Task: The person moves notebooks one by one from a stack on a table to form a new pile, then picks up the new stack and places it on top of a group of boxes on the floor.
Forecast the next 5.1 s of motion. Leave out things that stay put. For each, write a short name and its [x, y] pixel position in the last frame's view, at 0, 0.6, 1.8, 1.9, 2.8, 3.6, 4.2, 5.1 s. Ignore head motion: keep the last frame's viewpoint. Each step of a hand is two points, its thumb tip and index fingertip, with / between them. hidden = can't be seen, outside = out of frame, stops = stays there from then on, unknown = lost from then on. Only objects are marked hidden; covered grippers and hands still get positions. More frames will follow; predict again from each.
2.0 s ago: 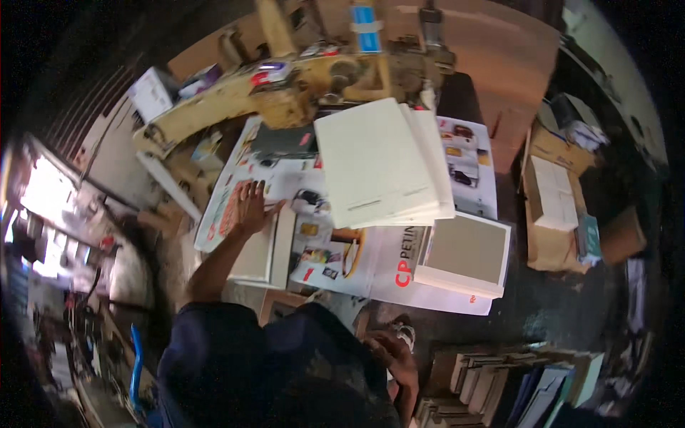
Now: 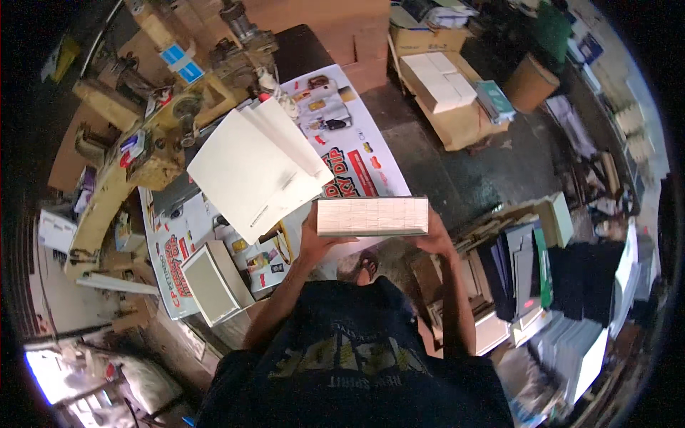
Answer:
dark book cover with grey board lining: [372, 234] [394, 223] [363, 119] [343, 106] [317, 99] stops
cream notebook block: [372, 228] hidden [363, 206] [367, 203] [369, 198] [369, 198] [358, 196] [344, 124]
cream notebook block: [372, 216] hidden hidden hidden hidden hidden hidden [363, 193]
left hand: [353, 238]/[336, 203] [368, 230]/[350, 200] [384, 212]/[368, 230] [386, 205]/[367, 225] [397, 202]/[375, 229] [443, 167]/[433, 157] [402, 167]/[382, 161] [402, 167]/[376, 159]
right hand: [407, 236]/[409, 199] [422, 229]/[422, 208] [410, 107]/[401, 108] [385, 95]/[377, 98] [371, 142]/[357, 135] [393, 150]/[389, 154] [392, 163]/[390, 169] [362, 102]/[356, 101]

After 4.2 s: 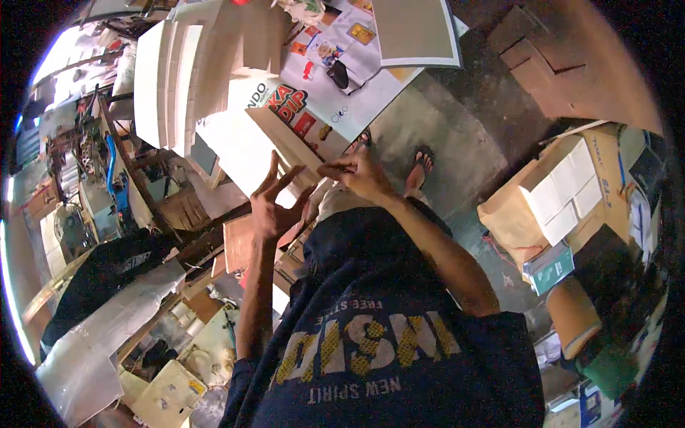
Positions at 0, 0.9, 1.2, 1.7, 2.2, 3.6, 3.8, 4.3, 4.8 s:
cream notebook block: [260, 155] [354, 86] [359, 85] [359, 85] hidden hidden hidden hidden hidden
cream notebook block: hidden [267, 158] [267, 158] [267, 156] [351, 91] [366, 87] stops
left hand: [311, 190]/[300, 165] [323, 186]/[310, 153] [315, 189]/[306, 160] [292, 202]/[273, 171] [332, 193]/[307, 149] [306, 190]/[294, 164] stops
right hand: [323, 172]/[325, 170] [386, 98]/[392, 86] [329, 173]/[333, 165] [287, 190]/[272, 176] [395, 108]/[408, 84] [340, 185]/[337, 180] [313, 181]/[309, 177] [312, 185]/[308, 176] [311, 190]/[314, 163]

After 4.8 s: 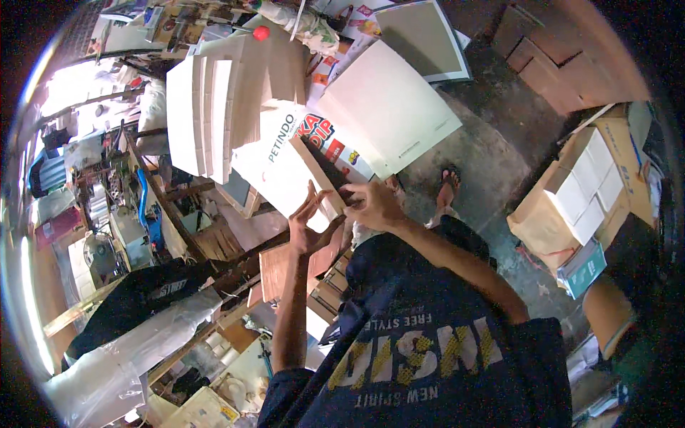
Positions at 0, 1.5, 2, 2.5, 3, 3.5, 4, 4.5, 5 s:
dark book cover with grey board lining: [423, 40] [423, 40] [222, 8] [239, 281] [171, 112] [217, 28] [217, 28] [217, 28] hidden
dark book cover with red label: hidden [310, 218] [286, 265] hidden hidden hidden hidden hidden hidden
dark book cover with grey board lining: hidden hidden [184, 128] [184, 128] [184, 128] [184, 128] [194, 127] [253, 188] [306, 196]
cream notebook block: hidden hidden hidden [201, 124] [201, 124] [201, 124] [209, 124] [243, 164] [291, 216]
left hand: [341, 217]/[327, 190] [311, 239]/[310, 232] [305, 277]/[298, 262] [251, 281]/[253, 278] [177, 116]/[177, 121] [179, 85]/[177, 91] [194, 144]/[201, 138] [265, 215]/[266, 212] [308, 241]/[320, 230]
right hand: [346, 211]/[347, 186] [464, 63]/[479, 57] [474, 41]/[459, 2] [282, 286]/[272, 280] [280, 182]/[268, 164] [292, 185]/[277, 170] [282, 179]/[271, 163] [283, 183]/[292, 165] [345, 202]/[349, 176]

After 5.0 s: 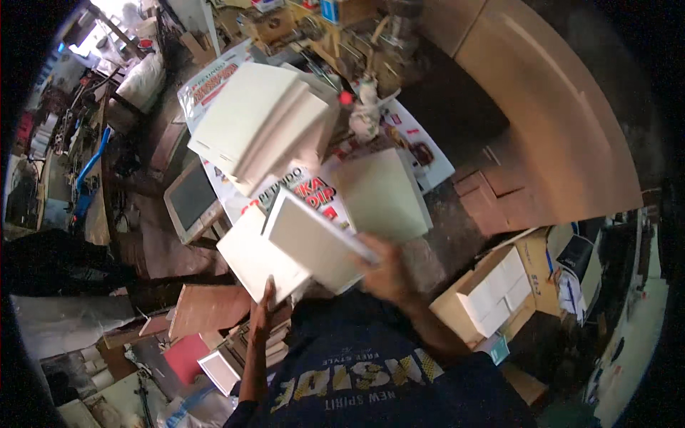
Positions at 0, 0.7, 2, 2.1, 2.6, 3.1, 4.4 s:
dark book cover with grey board lining: [316, 242] [441, 152] stops
cream notebook block: [260, 257] [291, 237] [390, 218] [420, 195] [446, 222] [380, 207] [380, 207]
cream notebook block: hidden hidden [289, 239] [289, 239] [289, 239] [289, 239] [421, 173]
left hand: [267, 286]/[275, 281] [307, 282]/[297, 254] [317, 279]/[301, 244] [329, 278]/[322, 243] [325, 275]/[323, 247] [315, 278]/[317, 252] [443, 420]/[482, 409]
right hand: [351, 257]/[355, 238] [359, 273]/[356, 264] [416, 254]/[420, 233] [437, 259]/[447, 231] [473, 186]/[475, 146] [327, 257]/[324, 247] [447, 233]/[433, 209]

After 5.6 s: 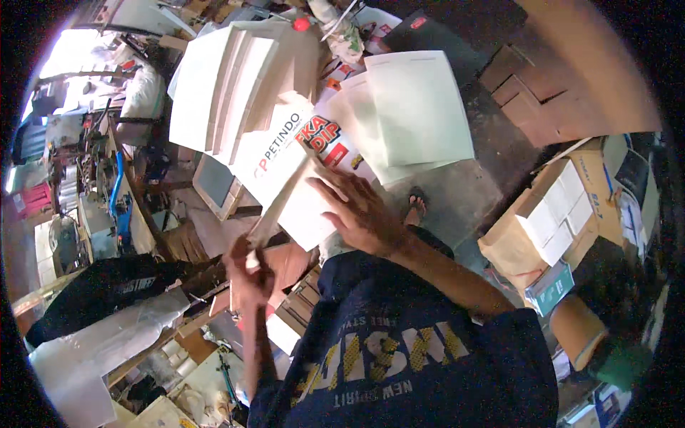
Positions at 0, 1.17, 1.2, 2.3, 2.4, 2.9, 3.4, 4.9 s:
cream notebook block: [291, 199] [308, 187] [308, 187] [299, 190] [296, 188] [279, 233] [514, 48] [402, 119]
left hand: [256, 251]/[232, 231] [350, 221]/[345, 191] [349, 222]/[345, 191] [330, 231]/[314, 194] [330, 234]/[310, 193] [219, 255]/[209, 235] [333, 197]/[309, 182] [390, 64]/[375, 32]
right hand: [332, 211]/[317, 177] [377, 210]/[376, 202] [374, 206]/[374, 200] [333, 226]/[349, 198] [325, 225]/[342, 202] [343, 226]/[354, 168] [529, 162]/[546, 120] [437, 161]/[430, 145]

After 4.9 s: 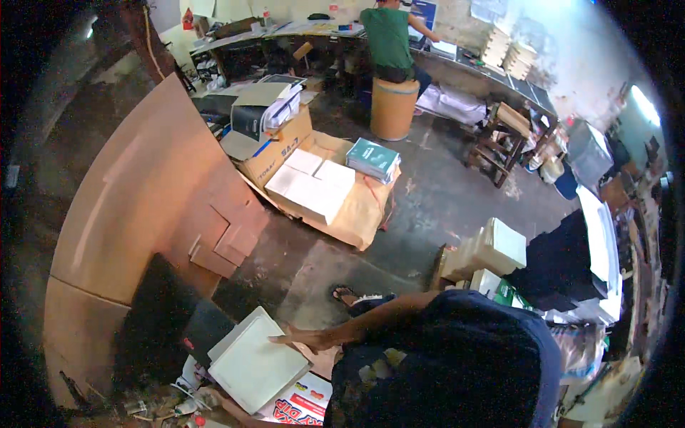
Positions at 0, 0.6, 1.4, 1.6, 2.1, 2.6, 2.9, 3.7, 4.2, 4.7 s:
cream notebook block: hidden hidden hidden [265, 408] [275, 417] [272, 420] [276, 417] [282, 411] [281, 404] hidden
cream notebook block: hidden hidden hidden [275, 396] [284, 406] [281, 410] [285, 408] [292, 401] [290, 392] hidden
cream notebook block: hidden hidden hidden [287, 387] [289, 400] [284, 407] [288, 404] [292, 401] [291, 392] hidden
cream notebook block: [258, 362] [292, 346] [293, 357] [305, 381] [298, 390] [294, 397] [299, 390] [303, 387] [301, 378] [289, 404]
left hand: [223, 368]/[201, 374] [290, 387]/[276, 393] [303, 395]/[278, 406] outside outside/[315, 420] [338, 405]/[327, 420] outside outside/[325, 425] [343, 393]/[313, 421] [325, 406]/outside
right hand: [275, 341]/[275, 338] [281, 309]/[283, 317] [298, 312]/[287, 314] [276, 329]/[254, 338] [266, 352]/[244, 378] [227, 390]/[241, 400] [211, 374]/[227, 394] [246, 370]/[258, 376] [262, 345]/[250, 358] [260, 374]/[234, 384]

